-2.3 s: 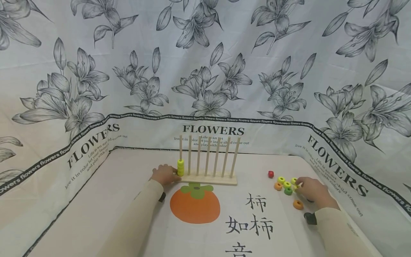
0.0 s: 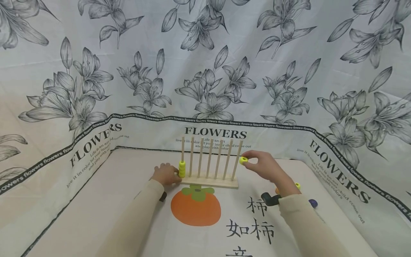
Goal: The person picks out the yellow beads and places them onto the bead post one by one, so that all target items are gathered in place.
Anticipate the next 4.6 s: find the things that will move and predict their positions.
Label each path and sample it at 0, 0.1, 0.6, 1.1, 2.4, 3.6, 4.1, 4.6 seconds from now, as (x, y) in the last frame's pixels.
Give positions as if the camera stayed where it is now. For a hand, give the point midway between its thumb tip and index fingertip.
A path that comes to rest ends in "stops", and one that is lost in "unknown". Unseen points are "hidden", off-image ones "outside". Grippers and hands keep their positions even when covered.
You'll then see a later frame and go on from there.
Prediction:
yellow bead: (243, 160) (239, 157) (220, 146) (208, 139) (188, 132) (183, 136) (183, 138) (182, 160)
right hand: (248, 160) (244, 157) (225, 146) (212, 138) (193, 132) (189, 136) (191, 137) (192, 139)

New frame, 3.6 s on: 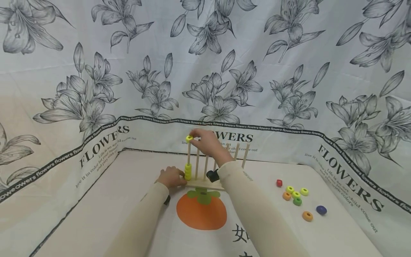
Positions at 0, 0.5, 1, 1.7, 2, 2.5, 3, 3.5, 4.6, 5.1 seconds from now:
yellow bead: (189, 138) (189, 141) (188, 163) stops
right hand: (196, 139) (197, 140) (198, 142) (207, 144) (218, 145) (239, 151) (257, 155) (273, 164) (297, 184) (301, 191)

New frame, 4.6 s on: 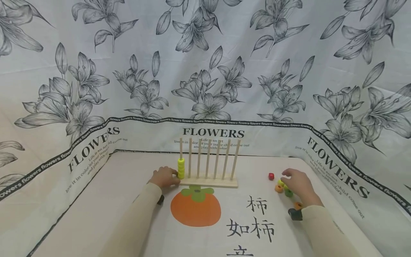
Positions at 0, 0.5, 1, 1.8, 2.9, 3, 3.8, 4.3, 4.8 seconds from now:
yellow bead: (286, 186) hidden hidden (285, 177) (253, 153) (249, 151) (226, 138) (215, 133) (203, 131)
right hand: (288, 177) (293, 183) (293, 186) (290, 177) (257, 154) (253, 152) (230, 138) (219, 133) (208, 131)

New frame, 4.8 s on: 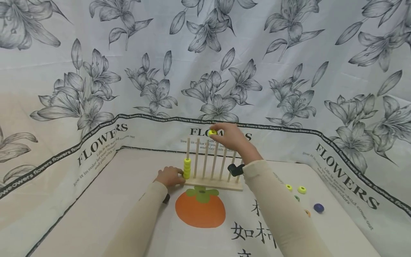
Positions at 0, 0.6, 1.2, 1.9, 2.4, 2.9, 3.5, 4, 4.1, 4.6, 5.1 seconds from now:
yellow bead: (212, 132) (203, 132) (194, 133) (189, 136) (188, 144) (187, 156) stops
right hand: (216, 132) (206, 132) (199, 133) (193, 136) (194, 137) (200, 138) (216, 141) (234, 146) (238, 147) (249, 150) (260, 155)

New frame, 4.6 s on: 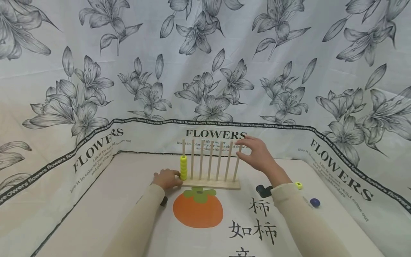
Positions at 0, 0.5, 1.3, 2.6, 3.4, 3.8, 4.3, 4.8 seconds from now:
yellow bead: (284, 184) (284, 184) (284, 184) (284, 184) (283, 184) (283, 183) (283, 177) (271, 166)
right hand: (243, 148) (255, 153) (275, 165) (287, 180) (289, 185) (289, 185) (286, 178) (274, 167)

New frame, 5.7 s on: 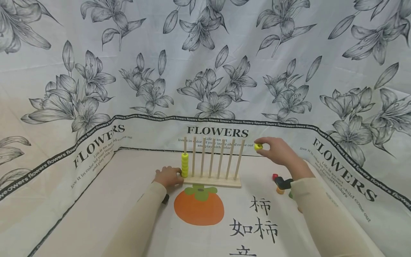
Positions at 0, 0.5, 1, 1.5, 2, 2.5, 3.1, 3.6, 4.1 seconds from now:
yellow bead: (258, 146) (252, 136) (237, 130) (222, 129) (211, 128) (202, 129) (191, 131) (186, 134) (186, 136)
right hand: (262, 147) (255, 136) (242, 131) (226, 129) (215, 129) (205, 130) (196, 132) (190, 134) (190, 136)

